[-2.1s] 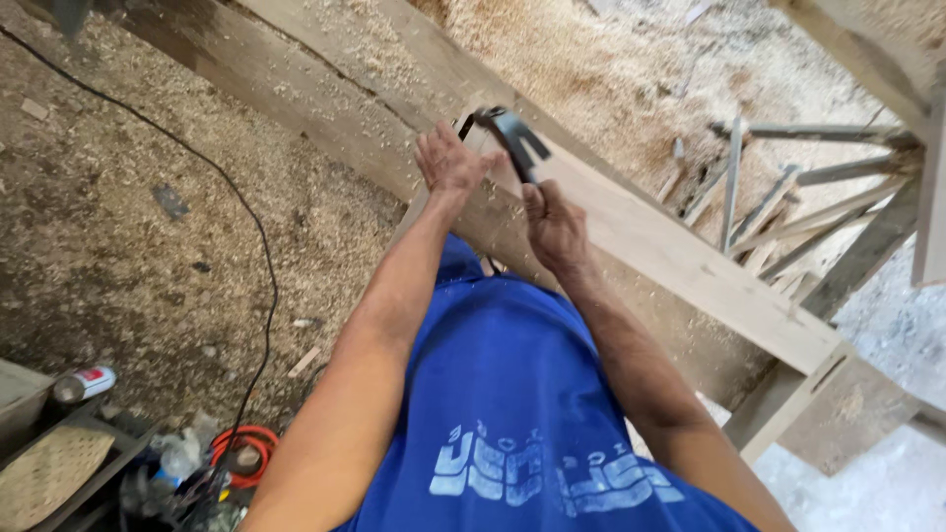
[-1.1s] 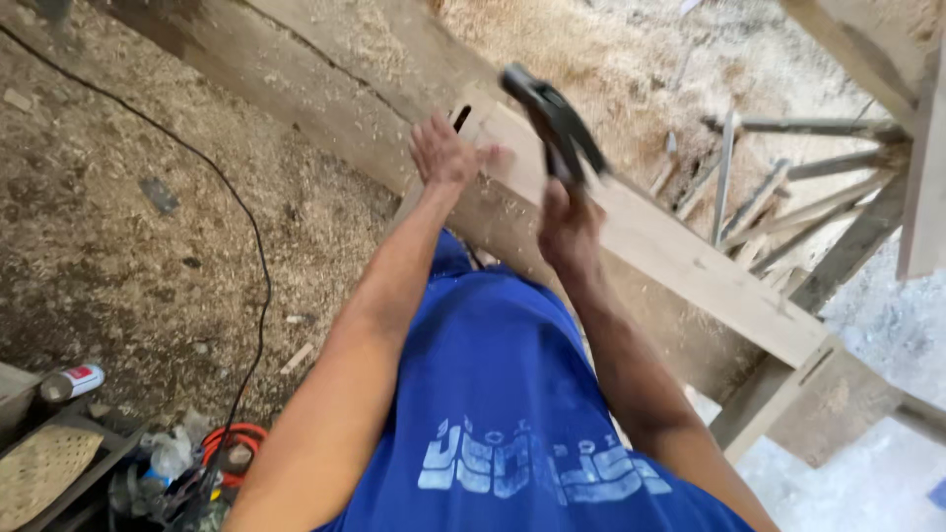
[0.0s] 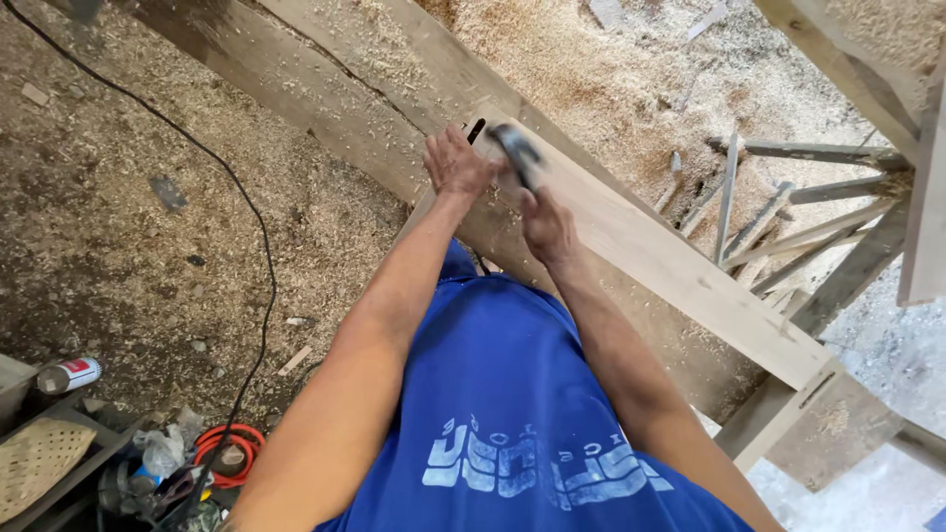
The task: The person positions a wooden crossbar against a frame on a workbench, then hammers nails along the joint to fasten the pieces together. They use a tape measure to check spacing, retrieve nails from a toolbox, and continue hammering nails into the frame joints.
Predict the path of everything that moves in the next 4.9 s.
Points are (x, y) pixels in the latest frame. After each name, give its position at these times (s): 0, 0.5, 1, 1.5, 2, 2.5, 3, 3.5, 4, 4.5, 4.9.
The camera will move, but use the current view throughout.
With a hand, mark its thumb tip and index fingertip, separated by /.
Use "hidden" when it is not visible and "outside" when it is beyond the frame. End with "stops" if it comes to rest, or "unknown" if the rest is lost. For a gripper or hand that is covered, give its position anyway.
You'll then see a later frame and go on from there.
claw hammer with black grip: (525, 171) (523, 171) (529, 166) (547, 201) (552, 203) (563, 210) (550, 208) (535, 211) (542, 209) (542, 211) (519, 205)
small metal nail: hidden hidden hidden (431, 136) (525, 215) (465, 155) (460, 161) (450, 162) (459, 157) (463, 161) (468, 163)
left hand: (509, 164)/(452, 125) (511, 159)/(453, 115) (517, 160)/(450, 117) (435, 137)/(440, 136) (535, 219)/(531, 213) (483, 144)/(481, 138) (473, 145)/(472, 138) (475, 151)/(474, 138) (480, 149)/(482, 143) stops
right hand: (529, 188)/(533, 194) (521, 182)/(530, 187) (527, 183)/(534, 189) (534, 204)/(540, 222) (544, 192)/(523, 190) (564, 197)/(548, 219) (550, 218)/(553, 229) (530, 222)/(547, 232) (549, 211)/(546, 242) (551, 222)/(547, 244) (524, 214)/(532, 233)

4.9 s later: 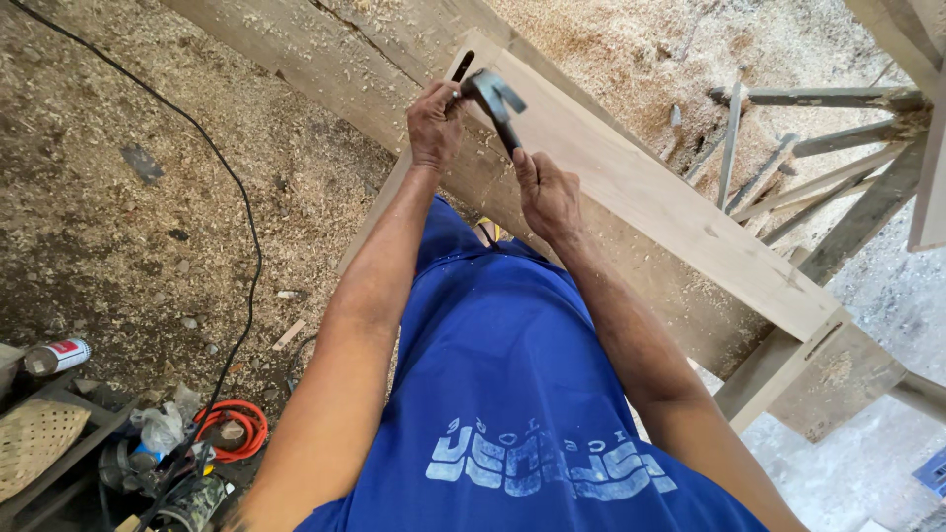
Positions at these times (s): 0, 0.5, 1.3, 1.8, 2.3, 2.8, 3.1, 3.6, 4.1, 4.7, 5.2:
claw hammer with black grip: (511, 142) (516, 141) (514, 72) (456, 62) (464, 71) (538, 121) (644, 138) (666, 138) (669, 114) (714, 204) (662, 183)
left hand: (471, 89)/(467, 83) (471, 89)/(469, 81) (482, 110)/(427, 85) (501, 121)/(425, 110) (497, 122)/(427, 110) (506, 108)/(439, 87) (502, 110)/(434, 88) (502, 109)/(432, 84) (502, 109)/(437, 89) (505, 110)/(434, 86) (506, 110)/(429, 82)
right hand: (517, 150)/(525, 174) (521, 150)/(531, 177) (507, 79)/(518, 71) (428, 54)/(463, 67) (436, 70)/(467, 80) (542, 137)/(546, 154) (615, 184)/(598, 183) (617, 178)/(599, 165) (637, 162)/(612, 151) (633, 192)/(617, 174) (595, 166)/(582, 158)

